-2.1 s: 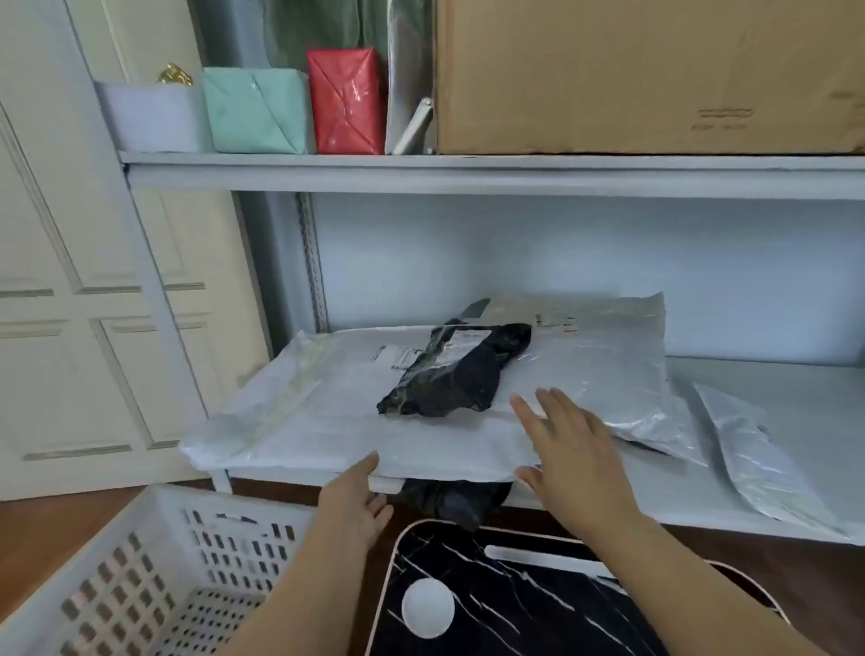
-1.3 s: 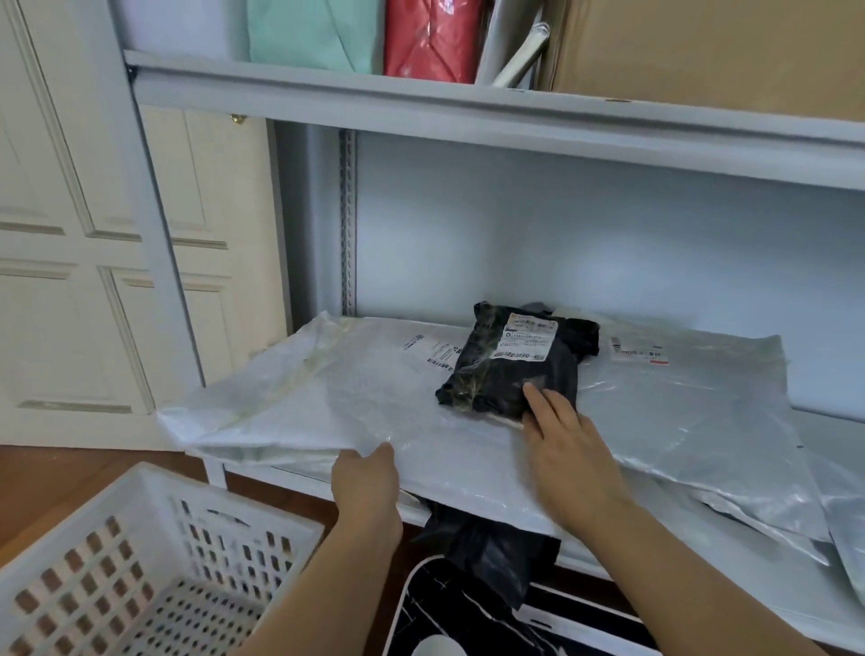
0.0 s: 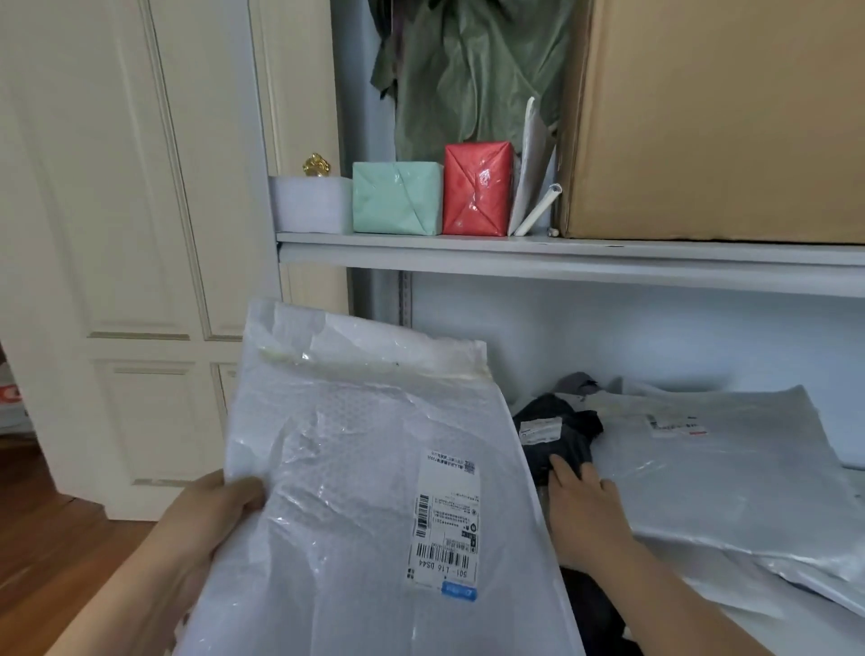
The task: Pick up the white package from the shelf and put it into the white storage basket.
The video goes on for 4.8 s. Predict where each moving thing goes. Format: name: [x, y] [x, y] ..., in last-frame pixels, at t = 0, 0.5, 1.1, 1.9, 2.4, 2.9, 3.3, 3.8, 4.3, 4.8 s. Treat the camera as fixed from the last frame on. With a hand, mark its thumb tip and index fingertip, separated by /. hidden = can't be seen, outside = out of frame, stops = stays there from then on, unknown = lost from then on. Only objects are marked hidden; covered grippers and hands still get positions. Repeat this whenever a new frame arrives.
large white bubble mailer with blue-marked label: [378, 514] [424, 508] [645, 645] outside outside outside outside outside outside outside
small black plastic package: [554, 433] [521, 448] stops
left hand: [259, 506]/[267, 507] [318, 523]/[331, 521] [500, 624]/[459, 524] outside unknown
right hand: [555, 514]/[547, 463] [528, 452]/[535, 459] [815, 584]/[776, 567] outside unknown

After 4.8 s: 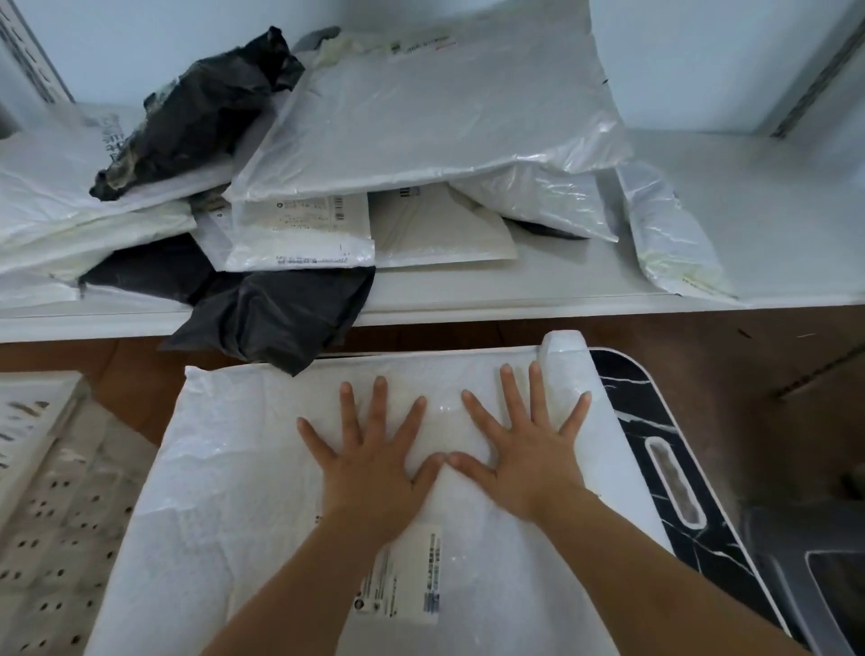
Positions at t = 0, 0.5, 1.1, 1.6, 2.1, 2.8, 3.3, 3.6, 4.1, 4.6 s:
large white bubble mailer with blue-marked label: [399, 527] [398, 510] [398, 508] [407, 528] [419, 535] [399, 550] [405, 549] [408, 537] [414, 527] [397, 539]
left hand: [440, 451]/[417, 388] [437, 453]/[410, 411] [438, 451]/[412, 414] [435, 453]/[414, 395] [359, 610]/[317, 548] [349, 601]/[311, 519] [349, 572]/[317, 539] [326, 495]/[311, 422] [325, 490]/[314, 461] [325, 492]/[309, 437]
right hand: [448, 450]/[464, 384] [451, 454]/[464, 396] [478, 409]/[496, 365] [399, 528]/[432, 464] [394, 534]/[429, 454] outside/[415, 568] [470, 581]/[503, 512] [326, 490]/[337, 442] [311, 471]/[320, 426] [419, 426]/[438, 380]

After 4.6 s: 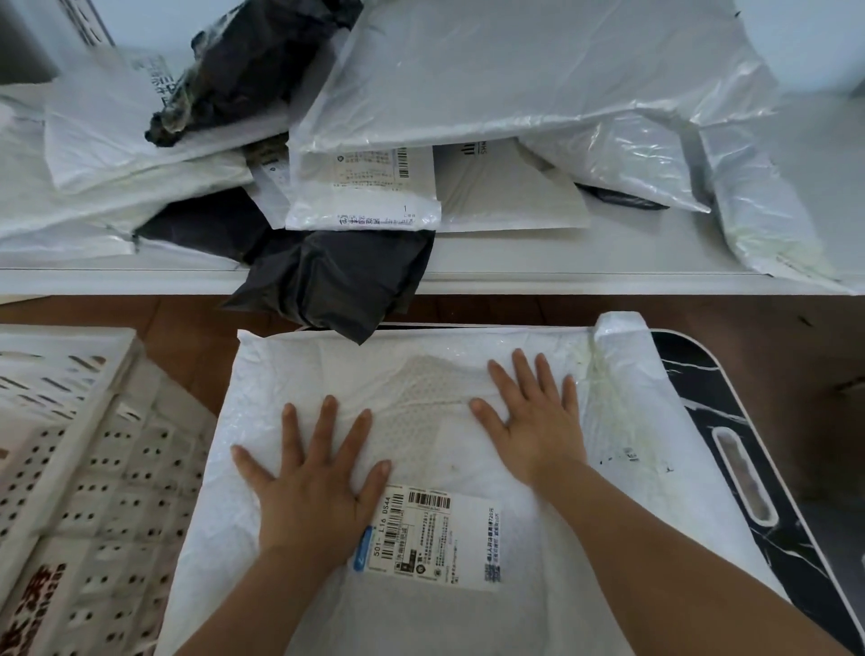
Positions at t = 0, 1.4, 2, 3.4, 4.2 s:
large white bubble mailer with blue-marked label: [453, 514] [445, 520] [449, 501] [449, 494] [449, 603]
left hand: [384, 463]/[363, 405] [480, 566]/[449, 503] [518, 506]/[465, 469] [524, 477]/[497, 426] [197, 587]/[134, 561]
right hand: [476, 401]/[492, 355] [530, 604]/[554, 526] [576, 497]/[609, 439] [590, 447]/[613, 393] [710, 542]/[724, 528]

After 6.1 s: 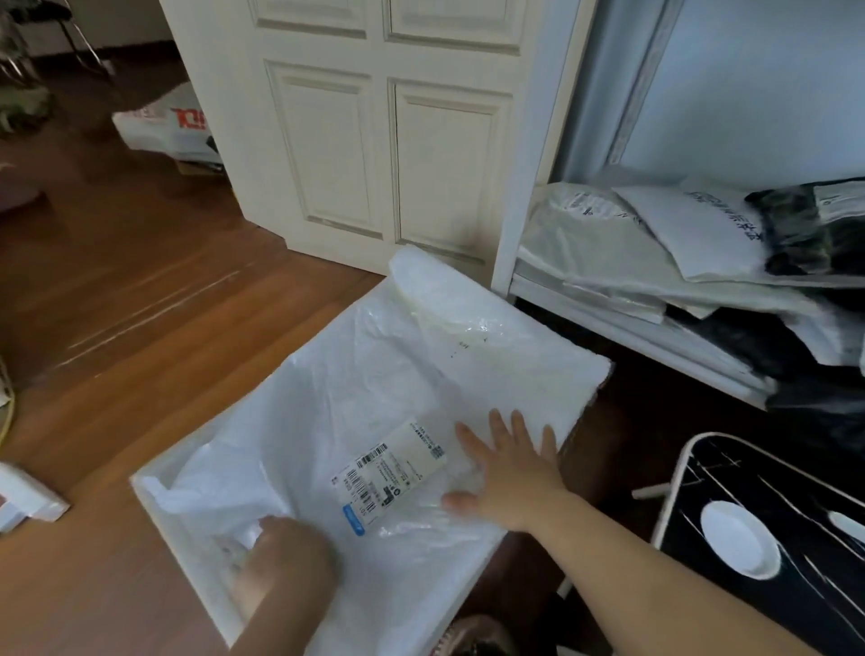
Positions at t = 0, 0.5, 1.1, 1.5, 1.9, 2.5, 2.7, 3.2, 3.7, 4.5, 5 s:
large white bubble mailer with blue-marked label: [385, 453] [399, 466] [400, 455] [402, 468] [418, 474] [395, 482] [421, 486] [452, 408] stops
left hand: [306, 557]/[270, 533] [317, 559]/[302, 549] [450, 509]/[426, 460] [449, 442]/[450, 384] [440, 480]/[442, 414] [449, 509]/[434, 447] [453, 446]/[437, 410] [678, 402]/[651, 362] outside outside outside/[850, 518]
right hand: [442, 494]/[459, 413] [440, 532]/[448, 463] [467, 454]/[451, 397] [487, 469]/[488, 440] [484, 475]/[493, 447] [477, 452]/[482, 432] [492, 432]/[497, 409] [779, 459]/[781, 447] outside outside outside

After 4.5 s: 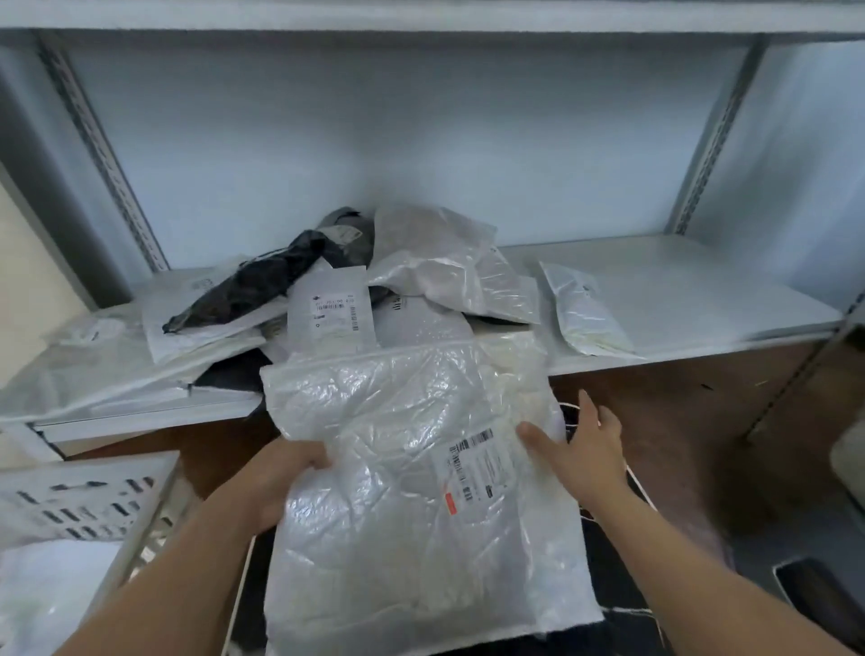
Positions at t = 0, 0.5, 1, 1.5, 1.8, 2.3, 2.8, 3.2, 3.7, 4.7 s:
glossy white package with red-marked label: [426, 494] [410, 564] [407, 542] [408, 544] [403, 528] [403, 539] [401, 565] [408, 560] [405, 553] [400, 543]
left hand: [329, 473]/[345, 458] [356, 498]/[315, 454] [406, 543]/[381, 498] [409, 542]/[383, 513] [390, 497]/[374, 462] [390, 500]/[376, 464] [388, 602]/[376, 543] [396, 616]/[376, 565] [403, 544]/[396, 499] [409, 541]/[398, 498]
right hand: [515, 423]/[578, 391] [484, 499]/[511, 457] [426, 538]/[446, 483] [426, 540]/[444, 502] [395, 493]/[404, 452] [397, 512]/[407, 471] [400, 626]/[406, 556] [400, 627]/[413, 568] [414, 560]/[426, 513] [415, 520]/[412, 481]

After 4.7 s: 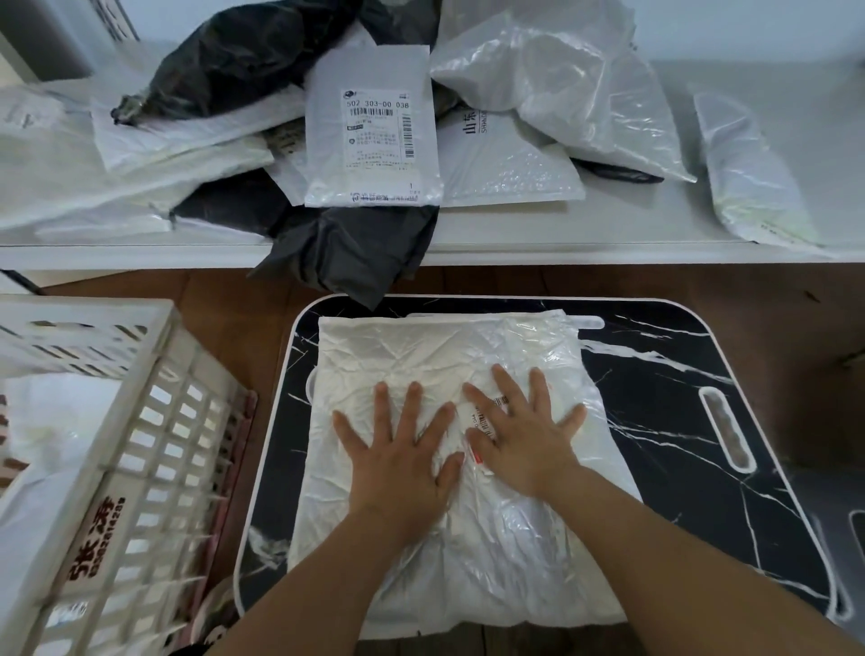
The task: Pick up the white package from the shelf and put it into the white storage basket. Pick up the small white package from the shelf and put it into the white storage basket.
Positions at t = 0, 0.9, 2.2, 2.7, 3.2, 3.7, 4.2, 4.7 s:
glossy white package with red-marked label: [457, 463] [515, 481] [12, 488] [32, 512] [40, 532] [40, 432] stops
small white package with barcode label: [372, 127] [372, 127] [372, 127] [372, 127] [372, 127] [372, 127] [376, 129] [434, 148]
left hand: [460, 450]/[448, 396] [400, 516]/[399, 459] unknown
right hand: [466, 424]/[465, 376] [637, 435]/[677, 448] [46, 452]/[53, 384] [25, 455]/[77, 395] [24, 457]/[71, 393] [157, 389]/[180, 333] [482, 251]/[484, 253] [552, 229]/[517, 264]

